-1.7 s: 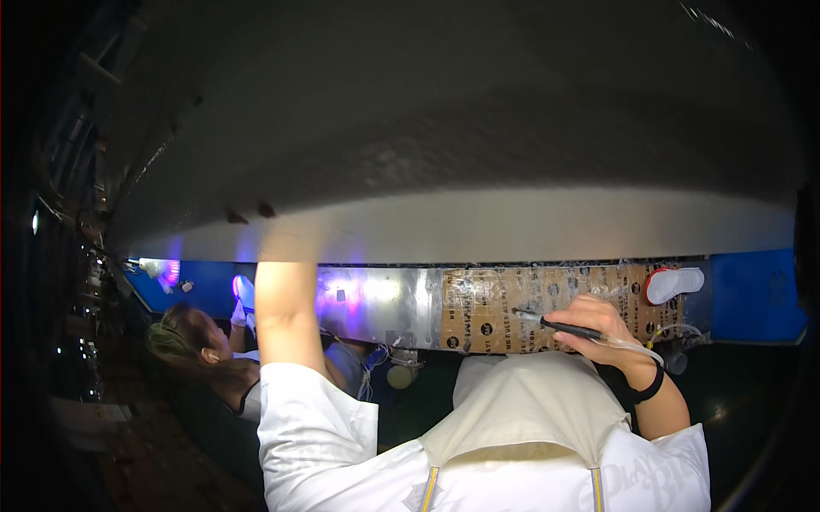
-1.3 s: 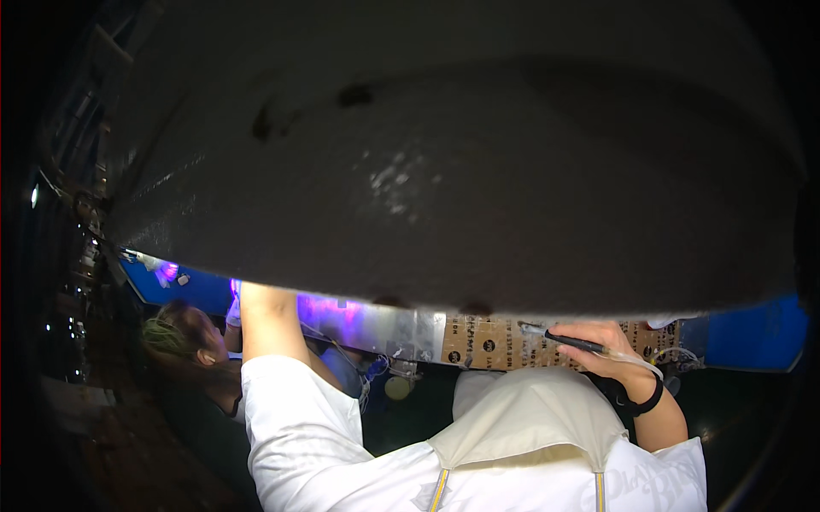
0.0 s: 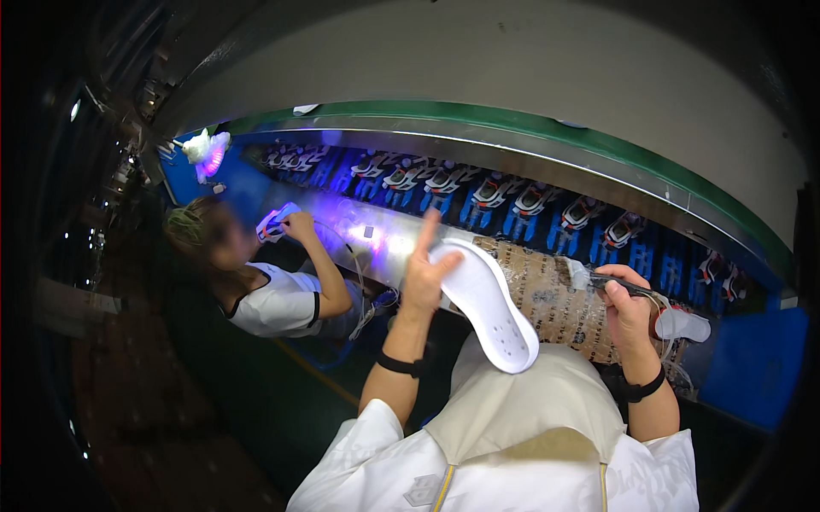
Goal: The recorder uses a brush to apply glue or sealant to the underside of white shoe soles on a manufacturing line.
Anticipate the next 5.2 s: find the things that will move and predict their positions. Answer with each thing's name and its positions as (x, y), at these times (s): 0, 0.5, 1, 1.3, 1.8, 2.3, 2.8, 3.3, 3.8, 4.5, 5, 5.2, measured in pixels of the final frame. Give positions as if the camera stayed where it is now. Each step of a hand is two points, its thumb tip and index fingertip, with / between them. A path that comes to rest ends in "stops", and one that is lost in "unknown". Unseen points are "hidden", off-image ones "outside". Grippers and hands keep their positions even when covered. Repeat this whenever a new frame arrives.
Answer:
black-handled glue brush with tube: (610, 282) (561, 256) (568, 287) (549, 286) (542, 315) (539, 323) (555, 317) (576, 306) (572, 300) (561, 287) (538, 322) (565, 287)
white shoe sole: (487, 303) (519, 284) (517, 265) (527, 275) (503, 260) (480, 234) (547, 229) (560, 256) (521, 259) (502, 295) (525, 246) (522, 252)
left hand: (455, 252)/(437, 219) (468, 248)/(529, 241) (476, 232)/(519, 222) (484, 241)/(534, 231) (462, 226)/(521, 223) (428, 196)/(504, 200) (513, 161)/(574, 195) (592, 211)/(571, 242) (537, 209)/(546, 237) (483, 282)/(514, 291) (499, 253)/(536, 248) (490, 251)/(536, 247)
right hand: (607, 286)/(599, 272) (561, 258)/(552, 247) (561, 292)/(555, 275) (549, 293)/(540, 270) (533, 326)/(522, 307) (532, 346)/(518, 326) (546, 331)/(530, 310) (562, 324)/(550, 305) (562, 312)/(551, 293) (556, 290)/(551, 284) (532, 318)/(531, 303) (554, 289)/(551, 273)

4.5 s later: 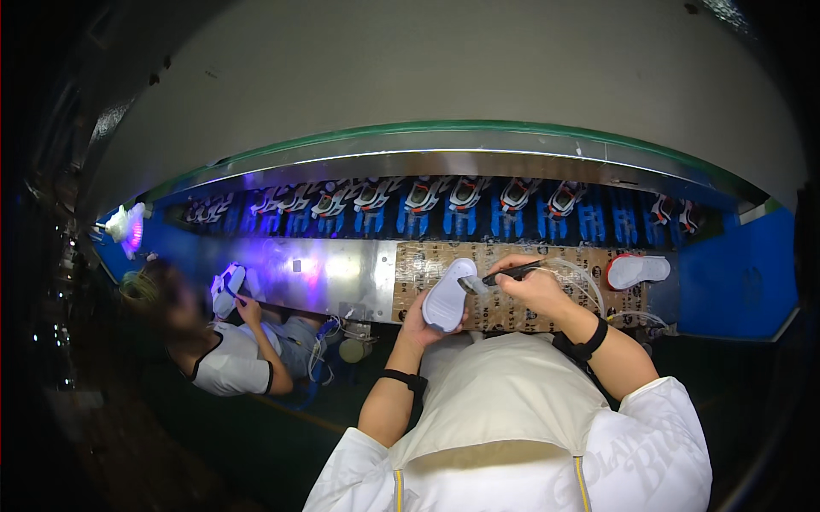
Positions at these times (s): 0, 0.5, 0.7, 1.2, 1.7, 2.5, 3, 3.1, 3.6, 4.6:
black-handled glue brush with tube: (504, 274) (487, 318) (503, 278) (482, 251) (483, 281) (486, 333) (478, 333) (477, 319) (472, 314) (502, 296)
white shoe sole: (450, 294) (458, 244) (456, 252) (461, 261) (436, 243) (408, 217) (456, 233) (460, 237) (430, 252) hidden
left hand: (426, 287)/(460, 288) (431, 258)/(468, 242) (420, 258)/(466, 242) (419, 262)/(466, 244) (397, 251)/(440, 228) (357, 228)/(437, 210) (406, 223)/(458, 230) (408, 226)/(453, 234) (395, 232)/(433, 245) (244, 144)/(255, 139)
right hand: (500, 279)/(493, 274) (480, 316)/(474, 302) (492, 284)/(483, 269) (473, 262)/(463, 242) (468, 302)/(453, 282) (486, 362)/(459, 347) (483, 352)/(453, 340) (478, 347)/(450, 336) (472, 334)/(445, 322) (497, 310)/(487, 290)

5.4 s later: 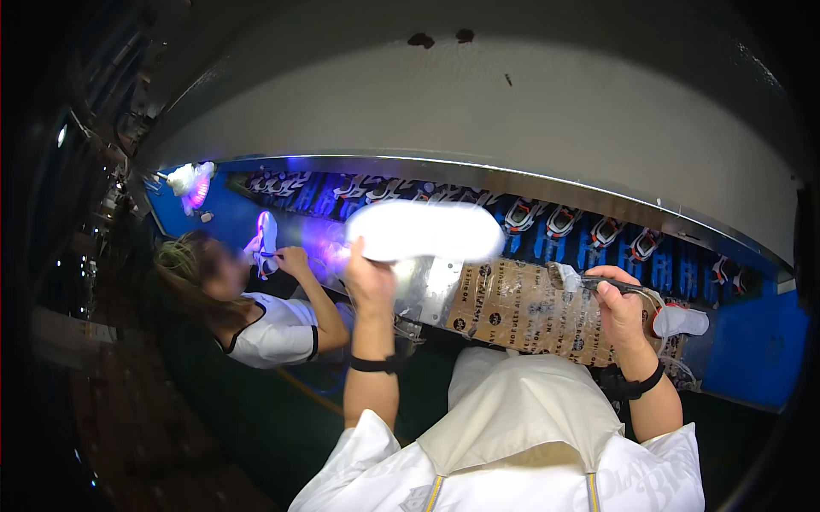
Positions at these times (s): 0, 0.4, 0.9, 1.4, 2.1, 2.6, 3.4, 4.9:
black-handled glue brush with tube: (605, 282) (561, 284) (535, 297) (533, 340) (534, 318) (556, 328) (554, 306) (540, 269)
white shoe sole: (425, 232) (504, 305) (514, 294) (491, 282) (463, 246) (530, 244) (525, 263) (501, 277)
left hand: (354, 236)/(370, 221) (453, 273)/(511, 265) (467, 258)/(519, 246) (444, 254)/(503, 238) (403, 210)/(489, 203) (492, 180)/(557, 205) (548, 215)/(538, 249) (476, 292)/(510, 289)
right hand: (598, 287)/(589, 275) (563, 291)/(553, 274) (537, 307)/(526, 288) (527, 351)/(510, 341) (533, 337)/(518, 315) (546, 347)/(529, 328) (549, 323)/(534, 303) (531, 274)/(528, 266)

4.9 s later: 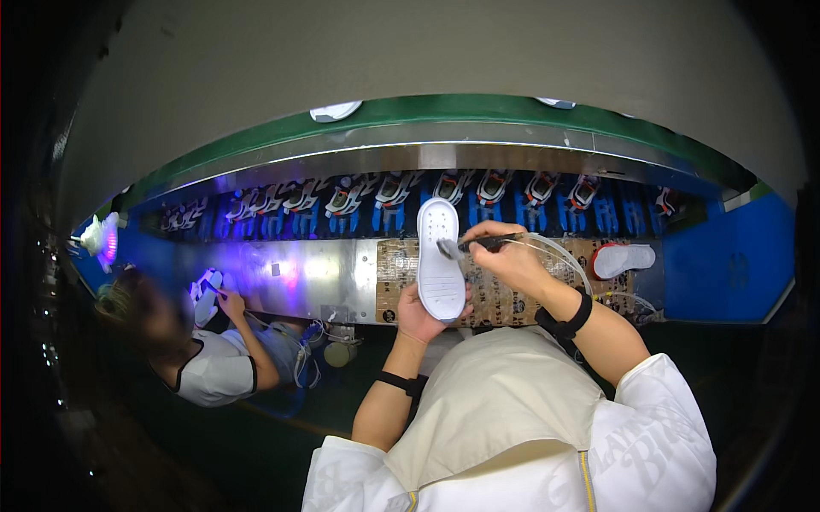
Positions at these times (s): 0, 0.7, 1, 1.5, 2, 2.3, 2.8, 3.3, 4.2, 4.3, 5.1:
black-handled glue brush with tube: (482, 243) (482, 232) (451, 259) (453, 266) (460, 277) (461, 298) (468, 329) (465, 339) (472, 287) (475, 276) (466, 265)
white shoe sole: (441, 259) (438, 252) (428, 250) (421, 243) (403, 226) (386, 216) (392, 207) (444, 227) (426, 251) (409, 252) hidden
left hand: (417, 281)/(453, 269) (411, 266)/(460, 248) (398, 271)/(448, 251) (389, 264)/(434, 239) (370, 252)/(411, 221) (355, 242)/(418, 211) (332, 240)/(424, 211) (379, 233)/(427, 229) (375, 252)/(415, 247) (353, 247)/(401, 240) (344, 124)/(339, 115)
right hand: (473, 250)/(467, 242) (477, 247)/(469, 229) (449, 262)/(437, 239) (446, 280)/(431, 260) (457, 305)/(438, 292) (460, 319)/(438, 302) (471, 347)/(442, 331) (466, 352)/(437, 341) (467, 308)/(450, 287) (475, 293)/(462, 266) (465, 280)/(454, 258)

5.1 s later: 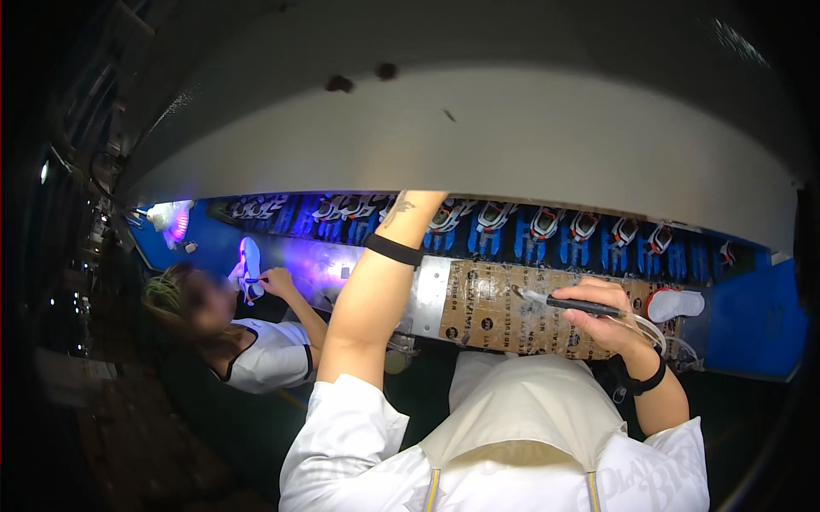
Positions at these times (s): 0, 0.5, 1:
left hand: (458, 147)/(454, 136) (305, 143)/(300, 140) (285, 170)/(284, 173)

